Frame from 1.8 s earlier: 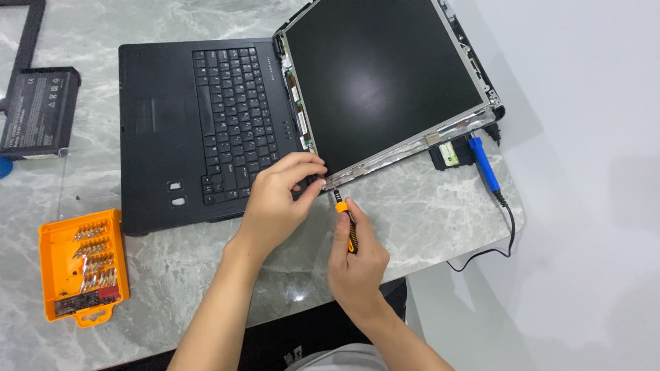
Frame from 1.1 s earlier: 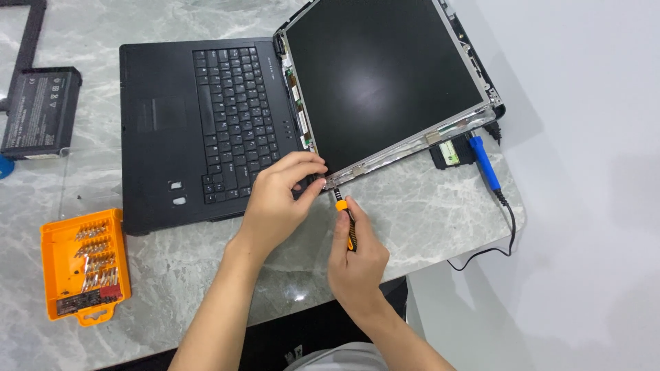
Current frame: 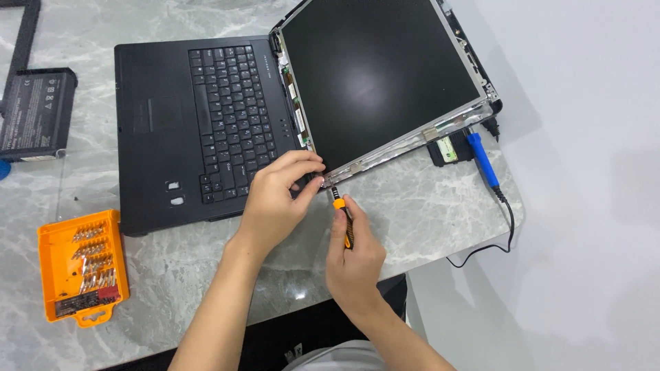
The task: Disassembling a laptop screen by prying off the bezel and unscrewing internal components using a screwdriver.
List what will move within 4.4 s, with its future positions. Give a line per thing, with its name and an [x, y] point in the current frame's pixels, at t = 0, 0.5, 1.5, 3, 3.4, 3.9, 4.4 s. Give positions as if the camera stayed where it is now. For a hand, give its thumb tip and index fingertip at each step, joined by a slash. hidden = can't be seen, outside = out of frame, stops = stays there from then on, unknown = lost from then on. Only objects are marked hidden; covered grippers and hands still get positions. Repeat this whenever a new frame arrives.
left hand: [319, 178]/[327, 171] [321, 190]/[328, 171] [327, 200]/[330, 171] stops
right hand: [339, 219]/[342, 199] [350, 219]/[347, 199] stops

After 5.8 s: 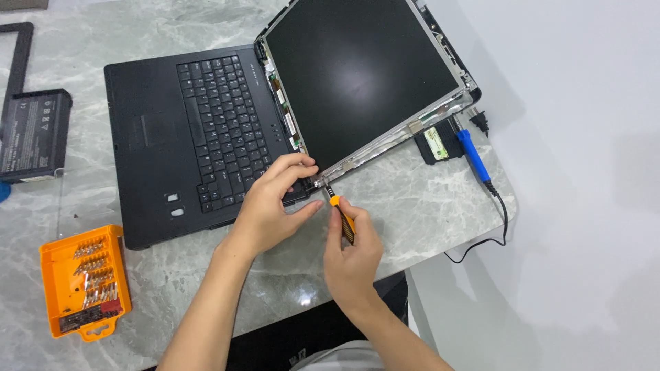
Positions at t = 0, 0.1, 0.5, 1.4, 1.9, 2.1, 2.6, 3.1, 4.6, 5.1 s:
orange and black screwdriver: [342, 214] [342, 214] [344, 213] [500, 150] [501, 147] [501, 146] [498, 146] stops
small metal screwdriver bit: [325, 182] [325, 181] [325, 182] [472, 105] [474, 101] [473, 101] [471, 103] [467, 103] stops
left hand: [320, 204]/[320, 172] [319, 206]/[320, 172] [320, 206]/[319, 171] [434, 123]/[454, 69] [454, 105]/[475, 66] [456, 102]/[474, 68] [458, 99]/[476, 68] [455, 100]/[473, 72] stops
right hand: [333, 215]/[334, 203] [334, 211]/[335, 199] [338, 210]/[341, 200] [505, 144]/[499, 141] [505, 137]/[498, 136] [503, 136]/[497, 135] stops

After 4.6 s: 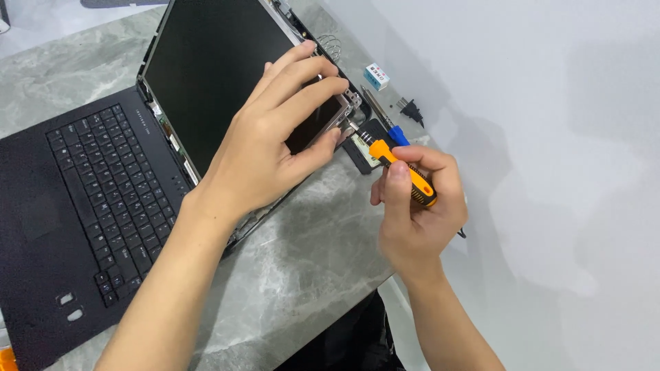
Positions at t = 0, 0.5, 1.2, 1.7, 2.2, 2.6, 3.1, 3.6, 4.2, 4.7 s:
orange and black screwdriver: [401, 170] [398, 172] [398, 174] [311, 296] [237, 362] [224, 352] [215, 354] [215, 350] [211, 353] [210, 355]
orange screwdriver bit case: [6, 359] [6, 359] [6, 359] [6, 359] [6, 359] [6, 359] [6, 359] [6, 359] [6, 359] outside
small metal screwdriver bit: [354, 127] [350, 127] [350, 128] [203, 257] outside outside outside outside stops
left hand: [336, 131]/[345, 93] [336, 130]/[344, 94] [338, 130]/[346, 95] [249, 297]/[261, 296] outside outside outside outside outside outside
right hand: [403, 162]/[397, 158] [399, 163]/[393, 161] [401, 167]/[394, 163] [310, 288]/[298, 290] [228, 354]/[222, 364] [213, 347]/[211, 354] [206, 350]/[202, 356] [207, 346]/[203, 352] [202, 350]/[198, 354] [201, 351]/[196, 355]

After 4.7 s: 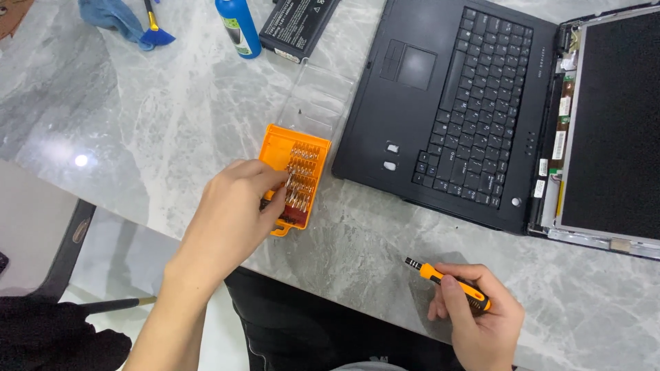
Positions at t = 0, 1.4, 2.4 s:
left hand: [277, 191]/[286, 190] [279, 189]/[286, 183] [278, 128]/[287, 121]

